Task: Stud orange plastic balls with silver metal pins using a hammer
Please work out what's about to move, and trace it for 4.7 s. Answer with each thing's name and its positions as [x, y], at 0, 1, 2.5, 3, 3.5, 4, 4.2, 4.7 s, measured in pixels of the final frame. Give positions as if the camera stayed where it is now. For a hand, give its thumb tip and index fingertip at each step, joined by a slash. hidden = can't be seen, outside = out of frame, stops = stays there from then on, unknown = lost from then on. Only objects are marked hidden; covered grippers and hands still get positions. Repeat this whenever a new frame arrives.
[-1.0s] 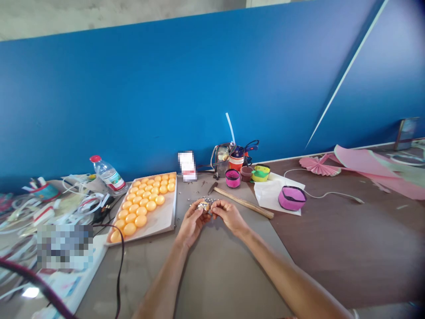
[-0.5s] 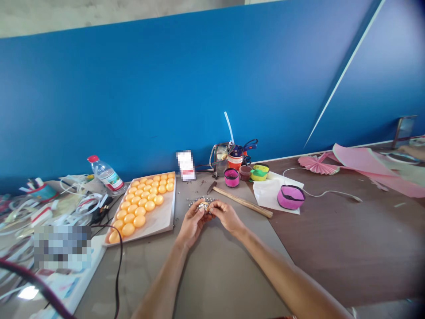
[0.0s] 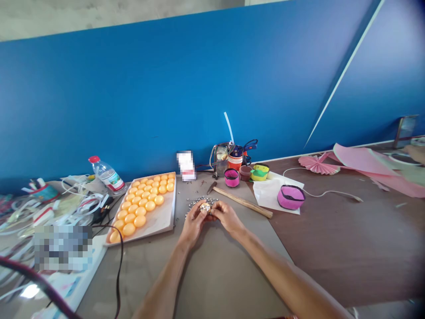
right hand: [211, 210]/[213, 212] [218, 211]/[212, 204] [216, 205]/[216, 205] [215, 206]/[213, 208] [221, 205]/[222, 204] [221, 204]/[223, 203] [216, 207]/[217, 205] [211, 209]/[212, 210]

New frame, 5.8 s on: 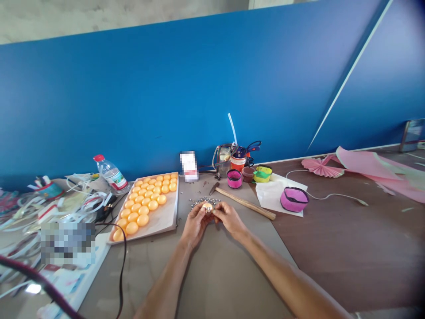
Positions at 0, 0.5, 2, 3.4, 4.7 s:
right hand: [213, 211]/[216, 212] [214, 207]/[217, 210] [216, 218]/[215, 220] [211, 212]/[210, 213] [238, 202]/[237, 198]

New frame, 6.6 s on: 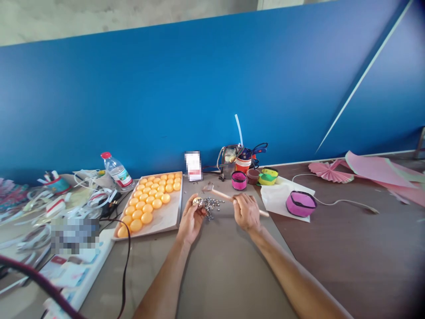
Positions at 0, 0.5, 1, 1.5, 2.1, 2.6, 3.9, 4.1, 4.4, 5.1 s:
orange plastic ball studded with silver pins: [198, 203] [199, 202] [199, 202] [204, 203] [206, 205] [206, 204] [210, 206] stops
hammer with wooden handle: [232, 199] [242, 203] stops
left hand: [199, 203]/[197, 195] [200, 205]/[197, 196] [201, 204]/[199, 197] [205, 207]/[203, 197] [205, 207]/[204, 199] [205, 206]/[206, 198] [208, 207]/[211, 206] stops
right hand: [236, 201]/[232, 201] [239, 202]/[238, 202] [224, 210]/[219, 205] [223, 209]/[220, 210] [227, 210]/[223, 209] [219, 209]/[219, 210] [217, 210]/[217, 211] [217, 210]/[217, 212] [217, 210]/[218, 212] [217, 209]/[220, 210]

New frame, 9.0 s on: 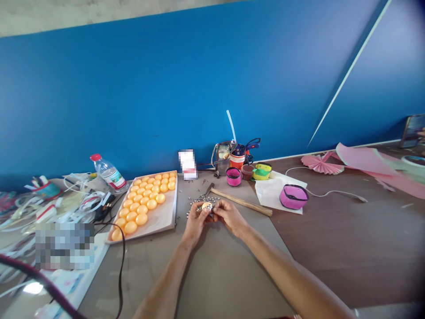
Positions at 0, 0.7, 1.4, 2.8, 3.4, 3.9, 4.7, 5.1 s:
left hand: [208, 209]/[206, 206] [199, 203]/[204, 204] [195, 201]/[203, 203] [198, 202]/[205, 205] [203, 205]/[209, 206] [205, 207]/[210, 206] [196, 202]/[204, 205] [195, 202]/[203, 205]
right hand: [213, 210]/[218, 209] [219, 207]/[216, 201] [213, 212]/[210, 212] [215, 207]/[215, 206] [212, 210]/[212, 210] [212, 211]/[215, 213] [217, 206]/[214, 201] [217, 209]/[215, 211]

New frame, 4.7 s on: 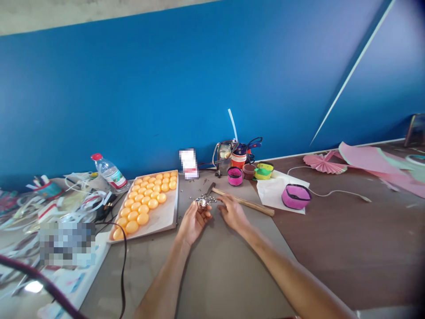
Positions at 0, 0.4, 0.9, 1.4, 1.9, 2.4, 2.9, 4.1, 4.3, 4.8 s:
right hand: [219, 206]/[216, 201] [219, 209]/[216, 210] [223, 210]/[222, 211] [212, 209]/[211, 211] [210, 210]/[211, 211] [212, 209]/[214, 210] [212, 209]/[213, 210] [212, 210]/[215, 213] [211, 209]/[215, 212] [215, 212]/[210, 202]

